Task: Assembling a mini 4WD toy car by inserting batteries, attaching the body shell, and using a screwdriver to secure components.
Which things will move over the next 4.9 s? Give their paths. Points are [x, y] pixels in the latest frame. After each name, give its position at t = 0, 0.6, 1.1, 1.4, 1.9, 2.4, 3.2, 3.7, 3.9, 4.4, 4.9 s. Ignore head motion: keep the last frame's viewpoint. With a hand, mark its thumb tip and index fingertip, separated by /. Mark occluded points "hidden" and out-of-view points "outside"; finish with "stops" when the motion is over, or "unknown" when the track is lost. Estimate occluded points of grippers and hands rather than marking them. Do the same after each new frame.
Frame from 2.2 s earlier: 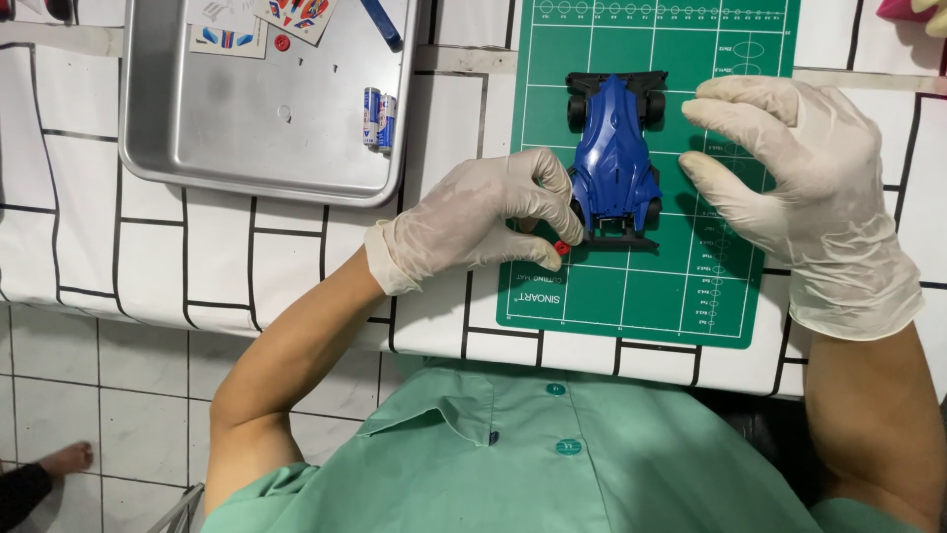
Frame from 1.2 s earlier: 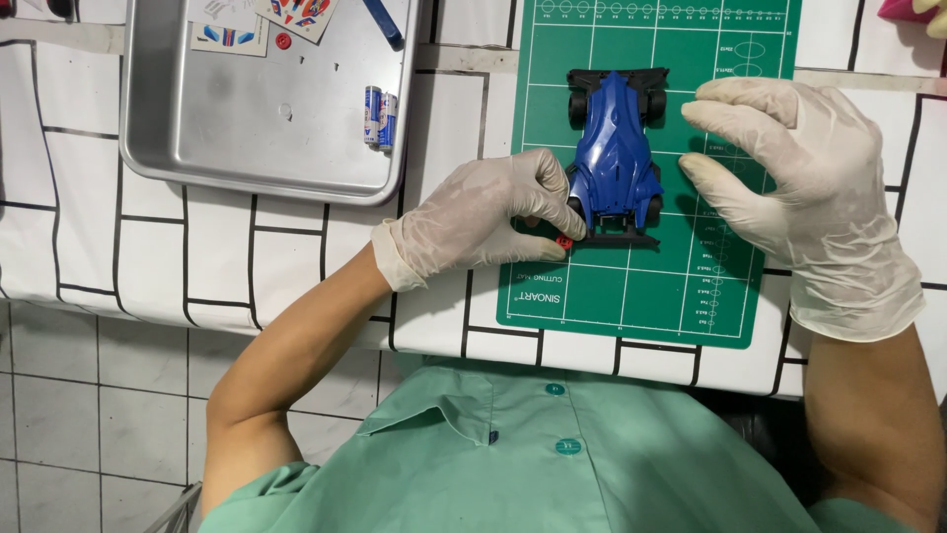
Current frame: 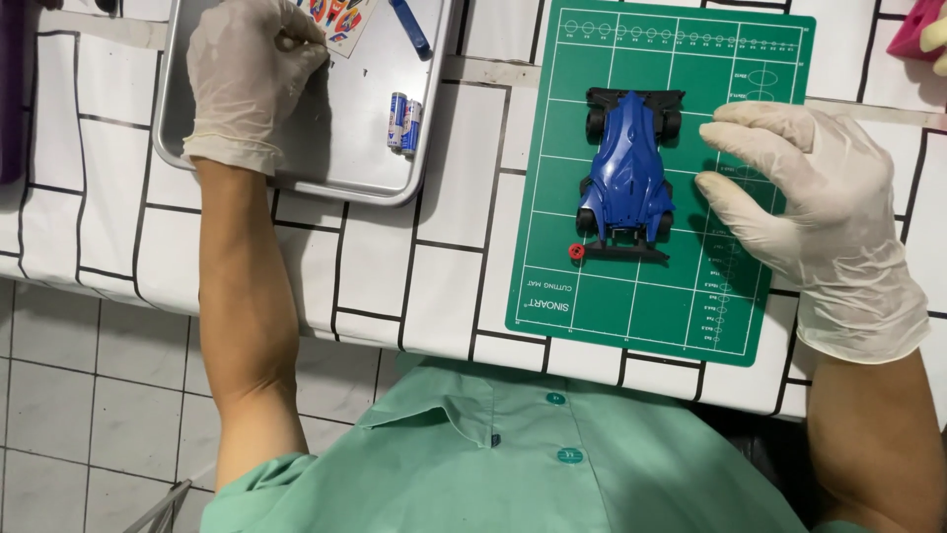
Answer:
red guide roller: [426, 90] [543, 139] [644, 219] [676, 231] [665, 261] stops
red guide roller: hidden hidden hidden hidden hidden hidden hidden hidden hidden [617, 140] [681, 130]
left hand: [313, 55]/[317, 39] [541, 139]/[538, 97] [645, 207]/[650, 167] [639, 197]/[657, 153] [633, 215]/[645, 146] [634, 217]/[646, 147] [464, 26]/[434, 22] unknown
right hand: [696, 163]/[710, 130] [666, 181]/[699, 151] [626, 208]/[656, 177] [669, 236]/[677, 214] [675, 273]/[674, 250] [671, 271]/[678, 250] [714, 189]/[735, 170] [722, 179]/[737, 153] [724, 171]/[741, 148] [661, 160]/[713, 105] [685, 118]/[739, 56]

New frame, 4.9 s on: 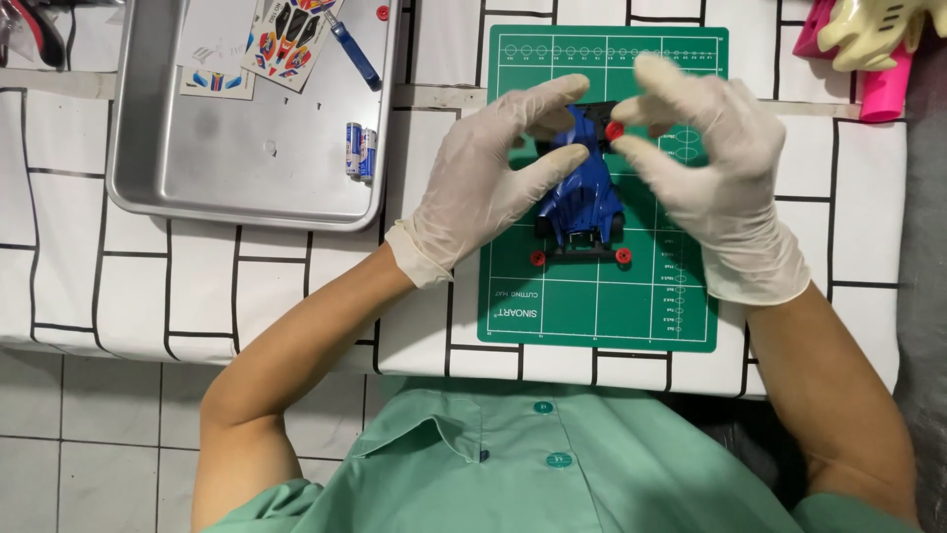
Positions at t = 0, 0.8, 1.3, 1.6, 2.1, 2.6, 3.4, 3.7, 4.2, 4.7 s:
red guide roller: [614, 132] [619, 103] stops
red guide roller: [382, 12] [382, 12] [382, 12] [382, 12] hidden hidden [522, 97] [526, 105] [531, 109] [534, 110]
left hand: [583, 155]/[582, 82] [583, 184]/[550, 82] [585, 189]/[553, 81] [526, 105]/[511, 34] unknown
right hand: [614, 121]/[648, 61] [621, 102]/[642, 37] [625, 99]/[621, 49] [677, 84]/[675, 23] [702, 83]/[705, 25] [704, 89]/[698, 38] [691, 108]/[685, 66] [692, 110]/[685, 67] [692, 108]/[684, 72] [690, 111]/[676, 79]

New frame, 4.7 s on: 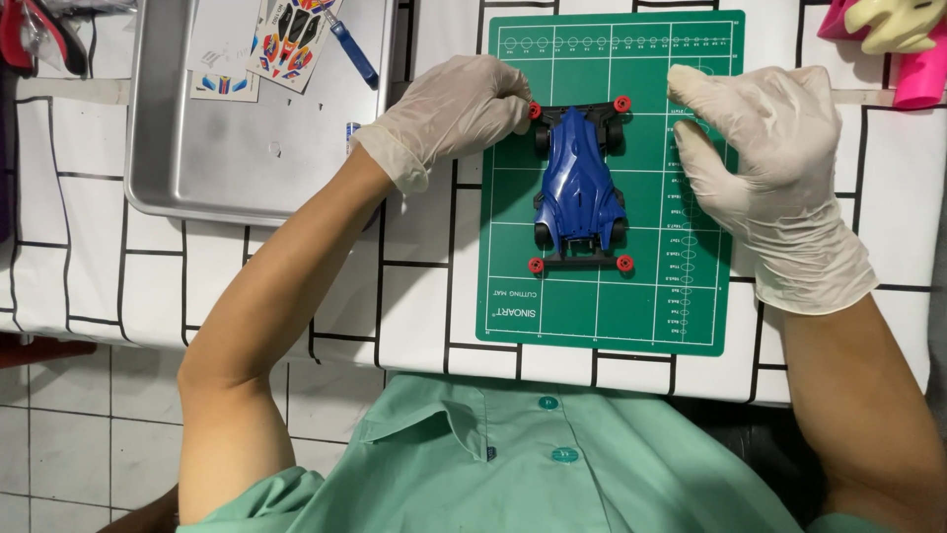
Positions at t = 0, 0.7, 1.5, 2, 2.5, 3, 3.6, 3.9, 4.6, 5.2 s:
blue-handled screwdriver: [351, 46] [351, 46] [351, 46] [351, 46] [351, 46] [351, 46] [351, 46] [351, 46] [358, 63] [648, 170]
left hand: [511, 111]/[522, 133] [526, 107]/[519, 127] [515, 96]/[521, 120] [542, 136]/[525, 102] [554, 247]/[549, 163] [552, 243]/[549, 162] [487, 168]/[488, 144] [332, 67]/[316, 43] [378, 18]/[363, 57] [557, 150]/[557, 69]
right hand: [693, 110]/[676, 77] [583, 200]/[570, 177] [576, 198]/[565, 186] [574, 202]/[566, 186] [572, 201]/[571, 174] [569, 198]/[569, 170] [638, 141]/[636, 128] [649, 134]/[647, 121] [638, 150]/[636, 135] [640, 181]/[630, 139]

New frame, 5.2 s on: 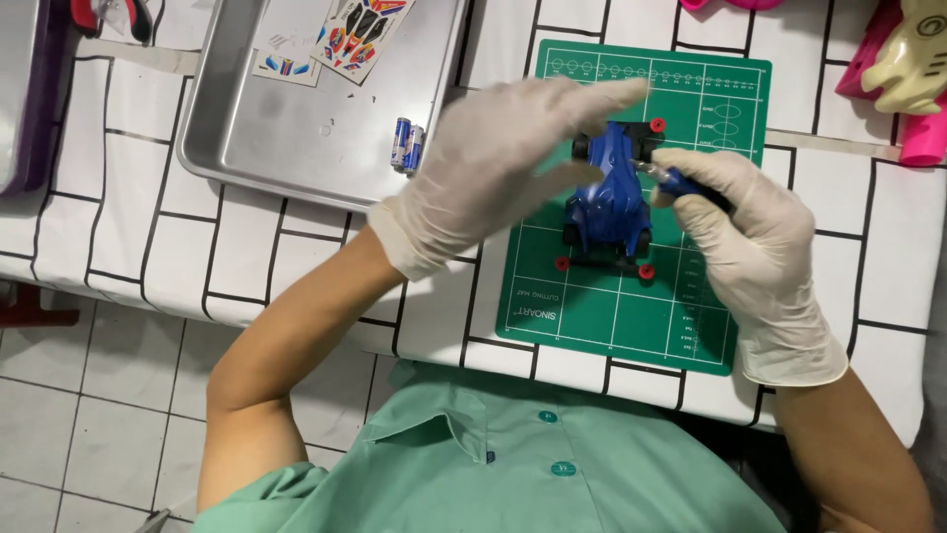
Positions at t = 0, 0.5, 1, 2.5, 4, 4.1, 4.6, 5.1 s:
blue-handled screwdriver: [685, 185] [710, 172] [697, 181] [647, 206] [584, 256] stops
small black screw: hidden hidden hidden [588, 194] [556, 259] [556, 259] hidden hidden
left hand: [602, 159]/[622, 81] [363, 102]/[367, 100] [514, 142]/[517, 97] [591, 208]/[596, 145] [558, 276]/[564, 240] [559, 274]/[565, 243] [560, 270]/[565, 255] [561, 270]/[564, 257]
right hand: [676, 195]/[670, 156] [697, 171]/[685, 146] [684, 186]/[687, 149] [642, 215]/[644, 182] [586, 253]/[586, 219] [585, 254]/[585, 221] [580, 256]/[581, 223] [594, 250]/[580, 223]

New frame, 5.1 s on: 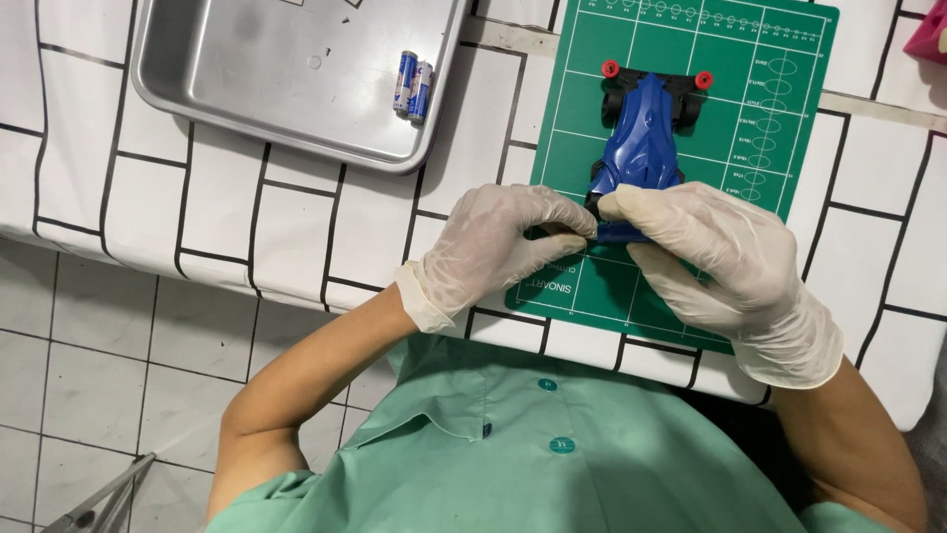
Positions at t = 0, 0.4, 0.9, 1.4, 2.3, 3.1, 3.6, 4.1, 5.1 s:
blue-handled screwdriver: [618, 232] [602, 239] [599, 240] [597, 241] [602, 238] [599, 240] [596, 242] [600, 246] [667, 226]
right hand: [636, 226]/[629, 196] [612, 231]/[609, 218] [614, 228]/[597, 228] [614, 230]/[602, 227] [611, 228]/[614, 225] [616, 233]/[613, 226] [607, 233]/[609, 226] [598, 250]/[603, 226] [641, 222]/[670, 197]

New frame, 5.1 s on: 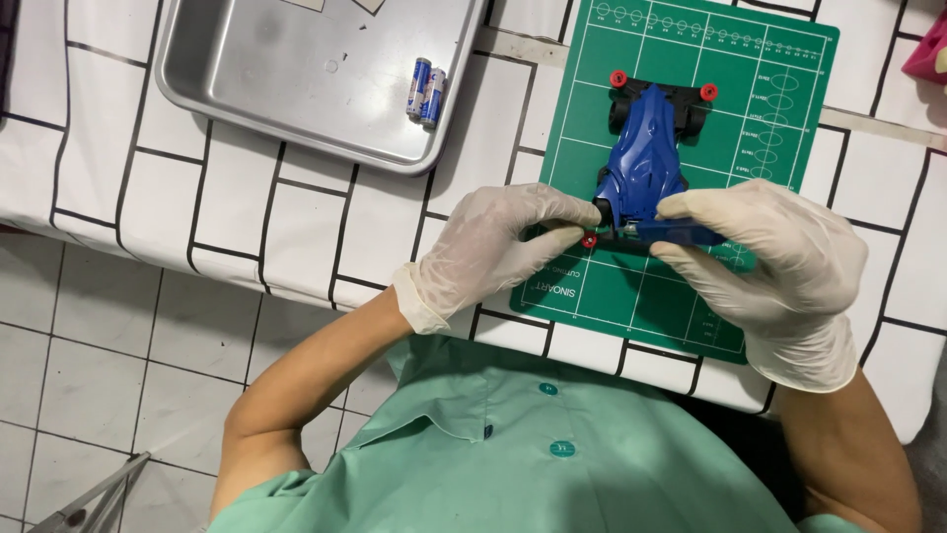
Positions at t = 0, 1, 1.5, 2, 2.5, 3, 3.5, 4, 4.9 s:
blue-handled screwdriver: [669, 231] [781, 184] [821, 184] [816, 186] [811, 190] [808, 168] [704, 23] [659, 28] [652, 34]
small black screw: [345, 56] [566, 128] [716, 177] [729, 178] [727, 179] [700, 161] [635, 67] [603, 67] hidden
left hand: [582, 235]/[597, 217] [412, 49]/[418, 50] [684, 189]/[709, 128] [697, 197]/[721, 132] [704, 198]/[720, 134] [675, 191]/[693, 98] [607, 93]/[616, 35] [608, 85]/[620, 52] [612, 76]/[624, 60]
right hand: [644, 227]/[672, 202] [754, 190]/[827, 153] [803, 192]/[905, 149] [797, 195]/[896, 152] [791, 201]/[849, 164] [791, 179]/[920, 123] [688, 23]/outside [655, 24]/outside [648, 32]/outside

